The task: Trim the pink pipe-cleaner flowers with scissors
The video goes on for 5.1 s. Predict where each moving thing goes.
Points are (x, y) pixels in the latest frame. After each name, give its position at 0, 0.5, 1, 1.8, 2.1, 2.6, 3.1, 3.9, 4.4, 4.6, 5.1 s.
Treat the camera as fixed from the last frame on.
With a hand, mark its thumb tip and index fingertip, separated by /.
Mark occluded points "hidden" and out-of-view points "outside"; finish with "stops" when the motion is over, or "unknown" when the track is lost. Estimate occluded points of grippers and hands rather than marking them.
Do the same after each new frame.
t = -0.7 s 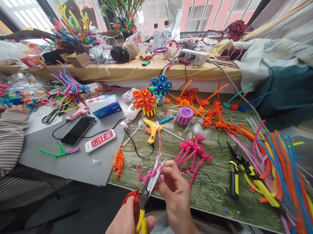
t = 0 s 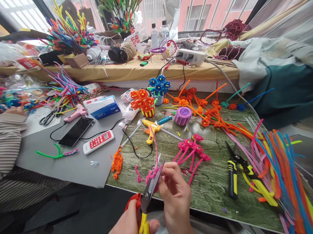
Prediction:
scissors with red and yellow handles: hidden hidden (104, 189) (94, 185) (96, 192) (111, 193) (128, 192) stops
pink pipe-cleaner flower: (152, 175) (149, 175) (154, 190) (171, 179) (171, 149) (192, 154) (193, 142) (185, 141) stops
right hand: (155, 176)/(154, 180) (150, 177)/(148, 182) (150, 179)/(155, 185) (149, 178)/(146, 168) (155, 161)/(155, 168) (171, 161)/(167, 166) (171, 150)/(171, 156) (164, 151)/(165, 157) stops

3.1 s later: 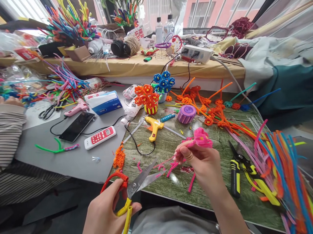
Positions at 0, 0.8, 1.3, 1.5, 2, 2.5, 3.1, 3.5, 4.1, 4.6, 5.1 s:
scissors with red and yellow handles: (131, 189) (130, 187) (131, 187) (132, 186) (131, 188) (131, 189) (130, 190) (130, 191) (119, 189) (131, 190) (134, 190)
pink pipe-cleaner flower: (201, 138) (193, 137) (194, 136) (194, 136) (194, 136) (193, 135) (193, 135) (193, 135) (190, 134) (187, 136) (190, 139)
left hand: (139, 200)/(127, 190) (138, 200)/(126, 190) (137, 198)/(125, 190) (137, 198)/(125, 190) (137, 197)/(125, 194) (135, 199)/(126, 196) (134, 198)/(121, 205) (131, 198)/(121, 205) (124, 195)/(120, 187) (137, 200)/(125, 197) (137, 201)/(129, 196)
right hand: (178, 146)/(177, 153) (171, 147)/(171, 154) (171, 146)/(171, 153) (172, 145)/(171, 153) (172, 146)/(171, 153) (172, 145)/(171, 152) (173, 145)/(172, 152) (173, 145)/(172, 153) (171, 145)/(170, 152) (167, 146)/(166, 154) (168, 147)/(167, 154)

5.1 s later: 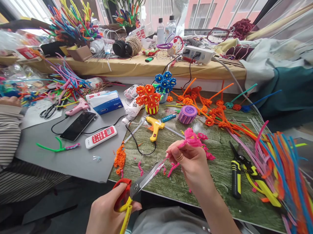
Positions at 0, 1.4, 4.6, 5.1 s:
pink pipe-cleaner flower: (192, 138) (191, 138) (170, 145) (174, 145)
right hand: (170, 147)/(169, 154) (171, 147)/(169, 153) (150, 178)/(144, 187) (151, 179)/(155, 193)

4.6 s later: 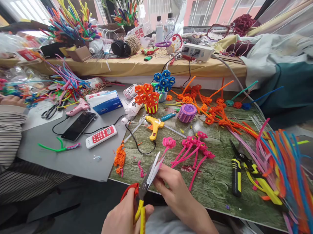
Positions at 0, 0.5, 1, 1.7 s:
pink pipe-cleaner flower: (169, 144) (173, 144) (186, 149) (170, 142)
right hand: (149, 176)/(143, 186) (149, 178)/(154, 191) (153, 176)/(156, 189) (152, 180)/(152, 189)

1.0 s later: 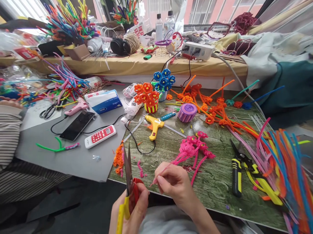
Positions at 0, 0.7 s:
pink pipe-cleaner flower: (186, 149) (170, 143)

